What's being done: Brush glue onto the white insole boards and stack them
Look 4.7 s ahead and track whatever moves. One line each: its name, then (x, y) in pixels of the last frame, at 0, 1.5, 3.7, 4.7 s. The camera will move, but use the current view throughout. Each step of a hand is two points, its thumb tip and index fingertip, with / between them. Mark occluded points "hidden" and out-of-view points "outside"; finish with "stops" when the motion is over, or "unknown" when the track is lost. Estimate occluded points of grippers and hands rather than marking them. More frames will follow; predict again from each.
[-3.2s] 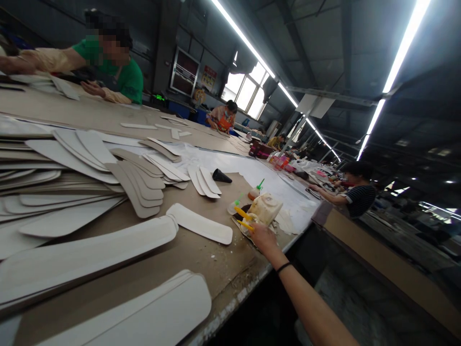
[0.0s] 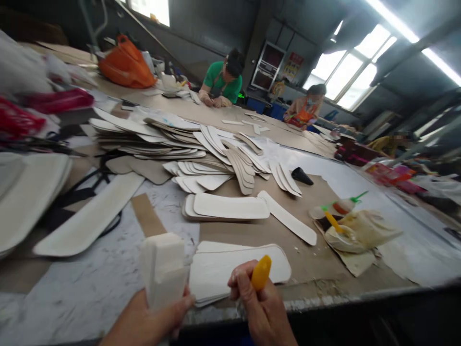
yellow-handled glue brush: (256, 281) (252, 286) (230, 264) (236, 260)
bundle of thin white strips: (164, 284) (168, 305) hidden (171, 282)
thin white strip: hidden (214, 301) (238, 292) (251, 283)
left hand: (198, 298)/(188, 310) (201, 311)/(201, 298) unknown
right hand: (239, 273)/(230, 287) (238, 260)/(235, 268) (219, 287)/(234, 289) (234, 276)/(238, 282)

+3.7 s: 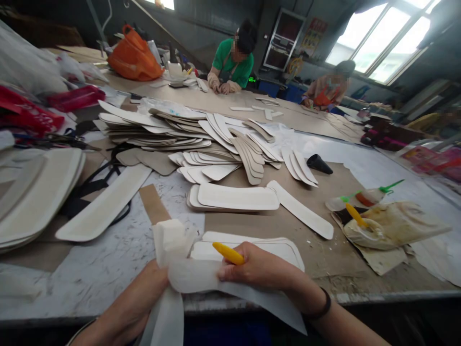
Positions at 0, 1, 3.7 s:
yellow-handled glue brush: (234, 257) (242, 252) (314, 265)
bundle of thin white strips: hidden (174, 270) (162, 272)
white insole board: (249, 258) (249, 258) (241, 267)
thin white strip: (241, 286) (257, 276) (241, 264)
right hand: (221, 279)/(237, 282) (240, 268)/(244, 274) (287, 261)/(302, 281)

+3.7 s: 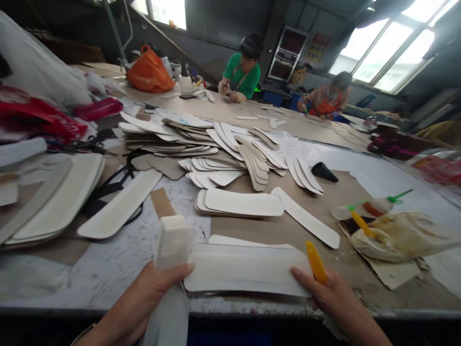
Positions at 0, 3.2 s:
yellow-handled glue brush: (319, 272) (318, 255)
white insole board: (246, 269) (248, 204)
right hand: (291, 266)/(307, 288) (312, 234)/(294, 247)

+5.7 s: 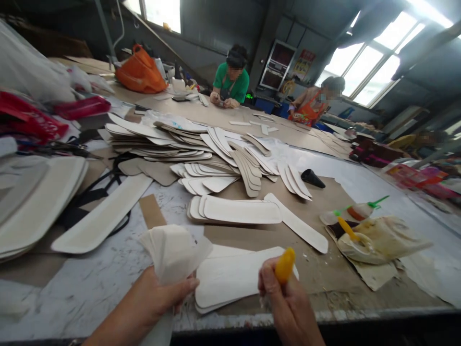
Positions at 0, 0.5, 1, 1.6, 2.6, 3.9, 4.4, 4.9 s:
yellow-handled glue brush: (279, 274) (236, 276) (291, 278) (220, 261) (284, 260) (300, 270) (305, 274) (296, 226)
bundle of thin white strips: (173, 274) (175, 292) (158, 302) (178, 280) (183, 274) (177, 282) (175, 254) (172, 227)
white insole board: (241, 277) (241, 277) (241, 277) (241, 277) (241, 277) (241, 277) (232, 281) (235, 225)
thin white strip: hidden (213, 274) (273, 308) (241, 290) (240, 276) (244, 275) (232, 276) (234, 224)
left hand: (203, 277)/(188, 291) (209, 291)/(197, 311) (197, 287)/(191, 299) (203, 280)/(188, 308) (206, 280)/(186, 310) (203, 284)/(185, 316) unknown
right hand: (263, 266)/(256, 277) (215, 263)/(217, 277) (262, 279)/(268, 288) (218, 278)/(231, 279) (283, 265)/(285, 269) (298, 268)/(294, 265) (284, 268)/(292, 288) (278, 219)/(284, 230)

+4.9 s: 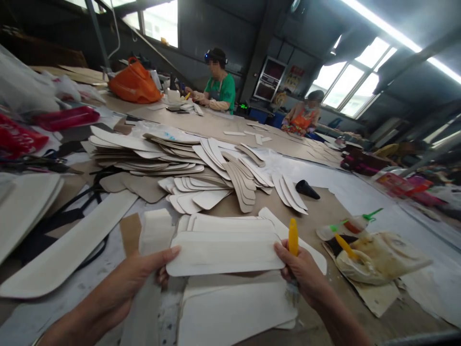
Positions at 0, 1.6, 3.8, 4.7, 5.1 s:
yellow-handled glue brush: (292, 250) (210, 291) (423, 294) (243, 335) (238, 335)
bundle of thin white strips: (152, 259) (170, 238) (161, 300) (161, 311) (163, 305)
white insole board: (225, 253) (236, 235) (228, 229) stops
thin white strip: (225, 250) (236, 233) hidden hidden hidden
left hand: (184, 245)/(171, 259) (197, 233)/(184, 246) (181, 311)/outside (182, 324)/outside (181, 322)/outside
right hand: (274, 242)/(281, 253) (224, 266)/(212, 252) (399, 274)/(408, 298) (222, 322)/(220, 322) (223, 323)/(218, 323)

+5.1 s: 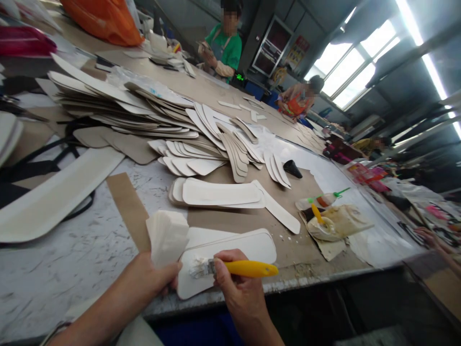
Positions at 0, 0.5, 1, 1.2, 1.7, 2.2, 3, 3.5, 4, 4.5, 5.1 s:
yellow-handled glue brush: (234, 268) (294, 262) (260, 285) (232, 271) (238, 258) (249, 266) (255, 248) (217, 244) (210, 243) (205, 242) (202, 243)
bundle of thin white strips: (166, 250) (166, 250) (143, 247) (164, 264) (168, 285) (173, 284) (139, 270) (164, 255) (165, 251) (166, 250) (169, 248)
thin white strip: hidden hidden hidden hidden (205, 263) (209, 264) (248, 281) (227, 279) (225, 279) (223, 279) (228, 291)
left hand: (183, 262)/(175, 285) (181, 265)/(174, 289) (174, 263)/(162, 271) (198, 287)/(184, 296) (209, 305)/(201, 307) (210, 288)/(202, 320) (183, 265)/(174, 266) (190, 261)/(183, 273) (192, 258)/(184, 274) stops
right hand: (223, 260)/(217, 262) (282, 250)/(276, 246) (243, 275)/(228, 283) (220, 264)/(208, 276) (211, 258)/(217, 272) (231, 252)/(226, 261) (232, 255)/(238, 267) (211, 260)/(213, 265) unknown

